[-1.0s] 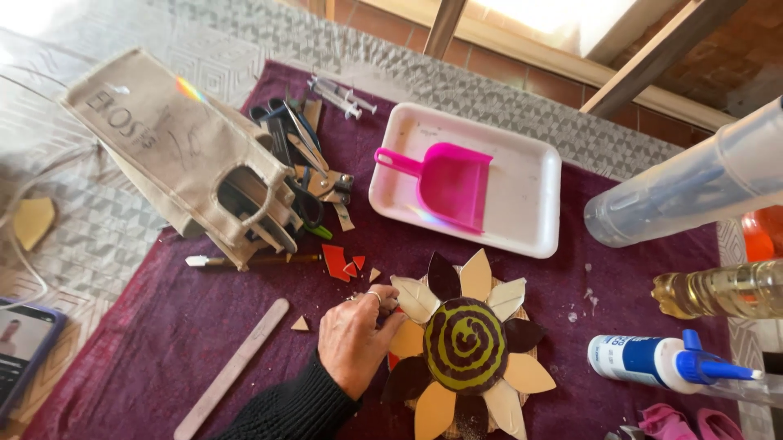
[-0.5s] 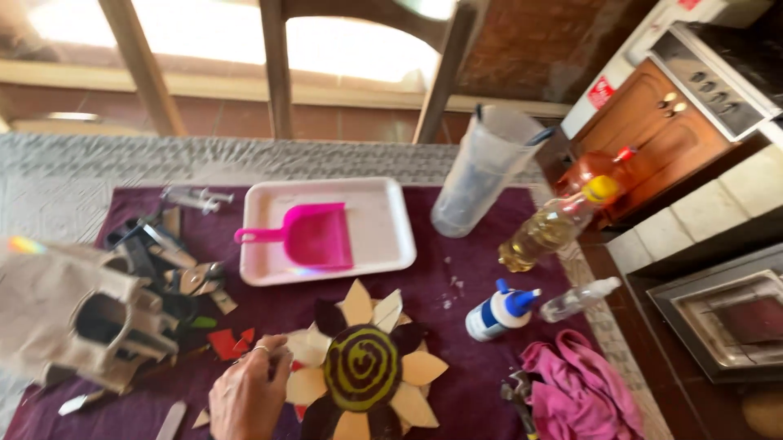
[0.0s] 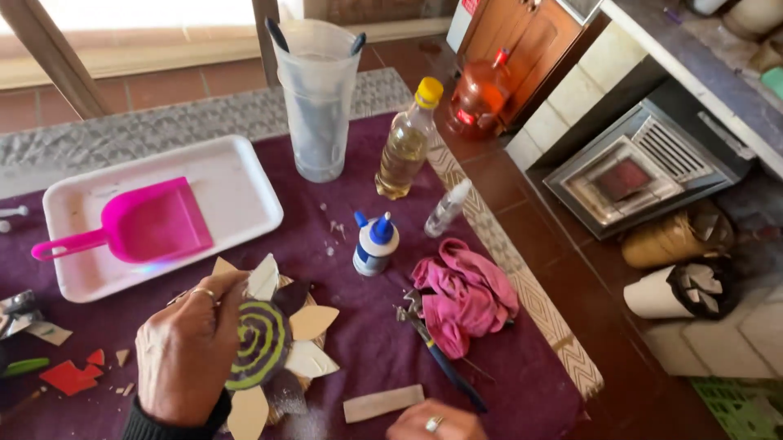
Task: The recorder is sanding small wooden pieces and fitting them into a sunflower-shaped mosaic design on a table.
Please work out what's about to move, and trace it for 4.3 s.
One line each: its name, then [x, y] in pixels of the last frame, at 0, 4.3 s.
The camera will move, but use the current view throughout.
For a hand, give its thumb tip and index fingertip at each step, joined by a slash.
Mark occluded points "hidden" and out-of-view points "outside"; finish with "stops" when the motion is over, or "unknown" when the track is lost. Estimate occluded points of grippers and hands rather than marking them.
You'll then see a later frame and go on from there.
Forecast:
tile nippers with blue and yellow handles: [429, 341] [454, 318]
left hand: [241, 287]/[237, 278] [153, 337]/[139, 326]
right hand: outside/[401, 436] [484, 314]/[472, 306]

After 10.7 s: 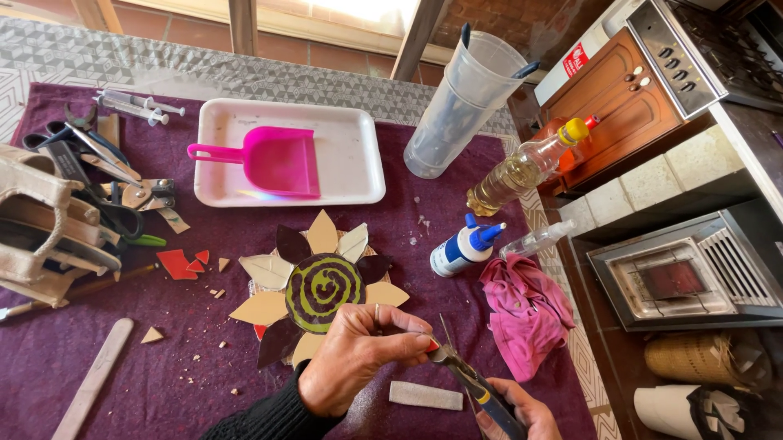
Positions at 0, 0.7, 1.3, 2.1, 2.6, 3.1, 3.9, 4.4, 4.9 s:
small red tile piece: [432, 345] [425, 330] [425, 333] [421, 333] [423, 335] [422, 328] [410, 319] [395, 329] [427, 351]
tile nippers with blue and yellow handles: [475, 386] [477, 377] [474, 375] [471, 377] [476, 378] [488, 348] [495, 344] stops
flat beige sanding stone: [426, 396] [426, 396] [426, 396] [426, 396] [426, 396] [426, 396] [478, 389] [525, 382] [476, 382]
left hand: [422, 340]/[426, 336] [415, 327]/[419, 323] [419, 332]/[426, 325] [420, 337]/[423, 330] [420, 335]/[423, 329] [417, 330]/[415, 319] [406, 318]/[406, 307] [388, 336]/[387, 317] [421, 355]/[388, 329]
right hand: [480, 413]/[483, 383] [482, 411]/[488, 373] [480, 410]/[485, 372] [478, 413]/[483, 375] [481, 412]/[486, 374] [483, 395]/[525, 353] unknown

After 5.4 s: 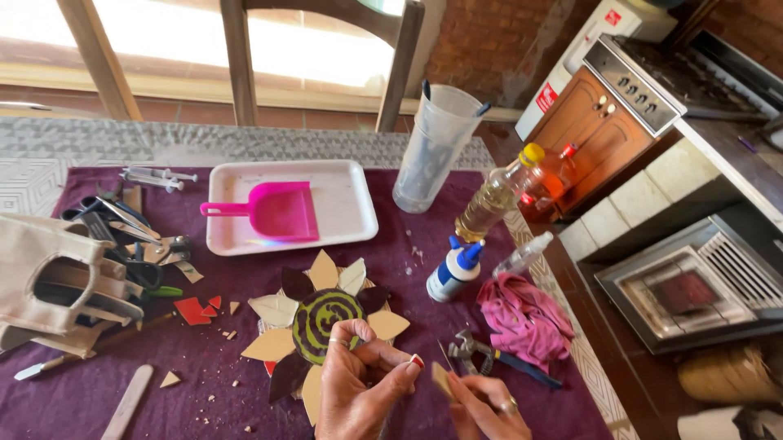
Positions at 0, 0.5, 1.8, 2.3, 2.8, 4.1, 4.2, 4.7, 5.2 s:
flat beige sanding stone: [445, 383] [434, 373] [424, 366] [423, 372] [415, 375] [438, 382] [416, 373] stops
left hand: [412, 363]/[375, 334] [410, 359]/[370, 332] [422, 383]/[384, 356] [425, 384]/[385, 361] [420, 383]/[384, 362] [422, 383]/[378, 355] [423, 386]/[381, 354] [420, 390]/[376, 361] [420, 387]/[376, 360]
right hand: [452, 395]/[452, 373] [448, 386]/[445, 364] [437, 389]/[434, 363] [437, 392]/[434, 365] [437, 392]/[431, 367] [450, 394]/[447, 368] [437, 391]/[430, 364] [430, 391]/[423, 364] [429, 391]/[423, 364]

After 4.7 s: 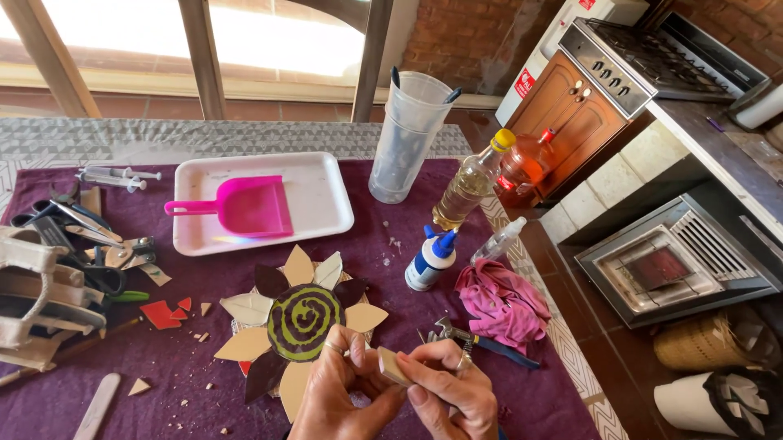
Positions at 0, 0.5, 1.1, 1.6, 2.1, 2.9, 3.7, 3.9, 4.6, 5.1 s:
flat beige sanding stone: [394, 368] [394, 368] [419, 376] [417, 365] [407, 359] [414, 363] [424, 370] [418, 361] [413, 368] [405, 362]
left hand: [405, 385]/[360, 358] [404, 382]/[360, 357] [396, 368]/[349, 351] [396, 367]/[350, 350] [397, 369]/[351, 352] [396, 365]/[353, 349] [400, 363]/[355, 348] [409, 373]/[364, 357] stops
right hand: [414, 386]/[407, 359] [414, 387]/[407, 360] [430, 389]/[425, 365] [427, 378]/[419, 361] [418, 380]/[416, 358] [425, 380]/[422, 360] [434, 383]/[432, 366] [431, 379]/[426, 360] [429, 385]/[421, 365] [424, 384]/[416, 364]

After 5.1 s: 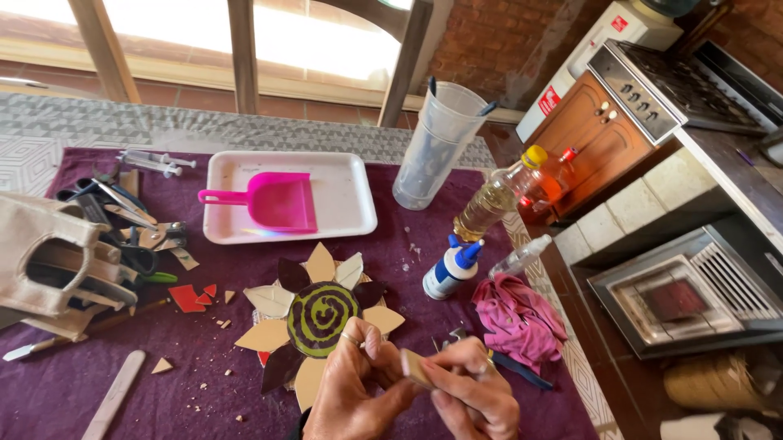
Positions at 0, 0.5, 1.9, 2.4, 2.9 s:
small red tile piece: hidden hidden [404, 340] [405, 345] [420, 365]
flat beige sanding stone: [417, 370] [410, 354] hidden [446, 398] [461, 370]
left hand: [419, 381]/[377, 352] [411, 369]/[368, 340] [398, 344]/[399, 320] [403, 346]/[403, 341] [419, 369]/[406, 342]
right hand: [435, 393]/[428, 372] [425, 378]/[422, 354] unknown

